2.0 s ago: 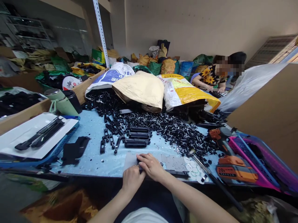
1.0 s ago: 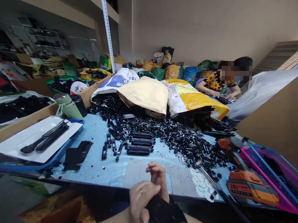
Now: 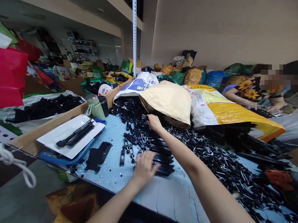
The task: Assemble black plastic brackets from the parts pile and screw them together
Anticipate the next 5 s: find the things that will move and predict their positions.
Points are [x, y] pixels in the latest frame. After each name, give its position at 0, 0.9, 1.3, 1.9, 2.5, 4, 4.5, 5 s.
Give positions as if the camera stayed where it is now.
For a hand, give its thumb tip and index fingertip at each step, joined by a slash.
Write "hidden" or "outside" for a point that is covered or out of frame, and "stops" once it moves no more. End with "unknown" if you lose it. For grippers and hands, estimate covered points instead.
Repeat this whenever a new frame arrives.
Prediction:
black plastic bracket cover: [146, 118] [182, 189] [184, 190] [183, 182] [174, 197] [159, 191] [162, 192] [173, 191]
black plastic link arm: [142, 159] [167, 179] [168, 179] [171, 182] [162, 200] hidden hidden [161, 201]
long black plastic bracket base: hidden hidden hidden hidden hidden [190, 212] [191, 208] [202, 211]
left hand: [154, 162]/[152, 153] [174, 184]/[173, 172] [175, 180]/[175, 169] [178, 182]/[177, 168] [167, 196]/[172, 181] outside/[181, 195] [190, 212]/[186, 192] [189, 155]/[189, 155]
right hand: [147, 121]/[147, 117] [184, 183]/[178, 168] [187, 181]/[179, 167] [187, 189]/[183, 171] [212, 141]/[214, 137] outside/[192, 215] [199, 215]/[197, 207] [204, 178]/[202, 173]

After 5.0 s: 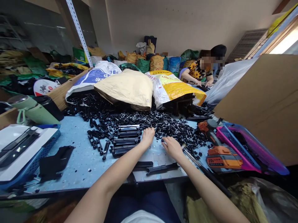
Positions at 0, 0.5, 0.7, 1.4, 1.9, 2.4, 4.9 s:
orange cordless drill: [217, 142] [217, 142] [217, 142] [217, 142] [217, 142] [217, 142] [127, 125]
black plastic bracket cover: [141, 165] [139, 166] [140, 166] [140, 165] [145, 165] [152, 208] [119, 176]
long black plastic bracket base: [162, 168] [156, 172] [156, 171] [158, 168] [156, 169] [158, 208] hidden
left hand: [151, 133]/[152, 132] [125, 156]/[129, 155] [120, 163]/[126, 161] [151, 175]/[150, 160] [146, 173]/[146, 164] [127, 221]/[142, 198] [145, 145]/[137, 134]
right hand: [162, 145]/[161, 143] [155, 159]/[154, 158] [155, 163]/[152, 163] [155, 173]/[151, 162] [155, 173]/[159, 165] [147, 175]/[137, 165] [125, 133]/[126, 132]

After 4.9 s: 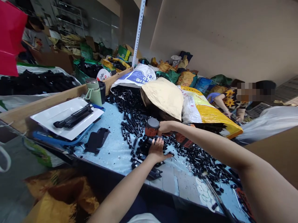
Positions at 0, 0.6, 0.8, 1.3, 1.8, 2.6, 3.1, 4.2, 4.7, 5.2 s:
orange cordless drill: [165, 131] [161, 138] [163, 144] [160, 153] [174, 147] [191, 140] hidden [192, 171] [218, 188] [257, 187]
left hand: [173, 155]/[164, 141] [167, 168]/[160, 150] [168, 168]/[161, 150] [167, 168]/[161, 152] [166, 166]/[160, 150] [159, 146]/[159, 136] [162, 167]/[160, 148] [159, 177]/[157, 154] [158, 175]/[156, 153] [151, 165]/[147, 155]
right hand: [161, 137]/[162, 136] [157, 145]/[158, 145] [158, 151]/[158, 149] [155, 160]/[155, 157] unknown

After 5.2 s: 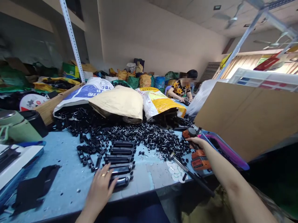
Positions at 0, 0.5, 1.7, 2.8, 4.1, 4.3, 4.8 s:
batch of black plastic brackets: [121, 163] [119, 166] [124, 175] outside hidden hidden hidden
black plastic bracket cover: [117, 181] [113, 186] hidden hidden hidden hidden hidden
black plastic bracket cover: hidden hidden hidden hidden hidden [122, 131] [128, 161]
black plastic link arm: hidden hidden hidden hidden [84, 157] [113, 168] [115, 164]
left hand: [117, 180]/[113, 171] [102, 185]/[101, 182] [109, 182]/[113, 176] outside [88, 167]/[90, 165] [110, 181]/[117, 174] [118, 171]/[118, 168]
right hand: [185, 138]/[188, 140] [135, 144]/[134, 139] [119, 171]/[118, 163] outside [120, 122]/[122, 121] [129, 135]/[129, 134] [128, 166]/[125, 159]

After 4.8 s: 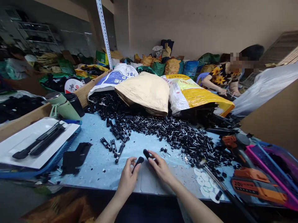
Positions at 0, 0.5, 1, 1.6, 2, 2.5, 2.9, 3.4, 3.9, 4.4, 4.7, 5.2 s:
black plastic bracket cover: [150, 157] [152, 161] [153, 161] [152, 169] [142, 169] [147, 169] [147, 170] [146, 170] [149, 173] stops
black plastic link arm: [137, 164] [146, 166] [148, 160] [145, 181] [149, 185] [149, 185] [149, 185] [149, 185] [149, 185] [148, 193] [148, 194] [148, 197]
long black plastic bracket base: hidden hidden hidden hidden [171, 153] [167, 182] [170, 181] [169, 176] [171, 177] stops
left hand: [138, 164]/[138, 159] [145, 163]/[146, 152] [145, 160]/[147, 153] [143, 166]/[153, 162] [162, 161]/[159, 151] [157, 172]/[160, 166] [162, 181]/[160, 167] [163, 181]/[160, 167] [154, 151]/[156, 152] [130, 171]/[136, 174] [129, 172]/[137, 171] [136, 176]/[143, 171]
right hand: [149, 161]/[146, 152] [155, 167]/[151, 153] [153, 167]/[149, 154] [186, 116]/[187, 116] [174, 158]/[171, 156] [172, 186]/[174, 181] [171, 186]/[174, 181] [171, 179]/[174, 174] [169, 158]/[166, 154] [166, 167]/[165, 165] [166, 171]/[162, 169] [166, 173]/[161, 169]

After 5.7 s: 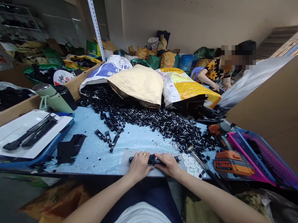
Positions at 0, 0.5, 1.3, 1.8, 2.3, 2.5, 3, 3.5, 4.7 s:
black plastic bracket cover: [145, 160] [146, 160] [146, 163] [145, 159] [153, 181] [150, 157] [135, 132] stops
long black plastic bracket base: [163, 161] [158, 161] [158, 166] [161, 156] [162, 181] [154, 156] [137, 134] stops
black plastic bracket cover: hidden hidden hidden hidden hidden hidden hidden [146, 121] [149, 155]
black plastic link arm: hidden hidden hidden hidden hidden hidden hidden [102, 116] [137, 149]
left hand: [154, 167]/[151, 155] [154, 166]/[151, 156] [146, 154]/[143, 157] [143, 149]/[138, 155] [139, 170]/[149, 175] [142, 162]/[147, 147] [133, 121]/[130, 116] [106, 112]/[103, 111] [138, 151]/[139, 145]
right hand: [157, 165]/[154, 154] [158, 166]/[153, 156] [155, 171]/[162, 162] [148, 166]/[147, 153] [164, 163]/[151, 162] [144, 137]/[141, 134] [150, 97]/[147, 97] [145, 133]/[145, 127] [148, 149]/[146, 142]

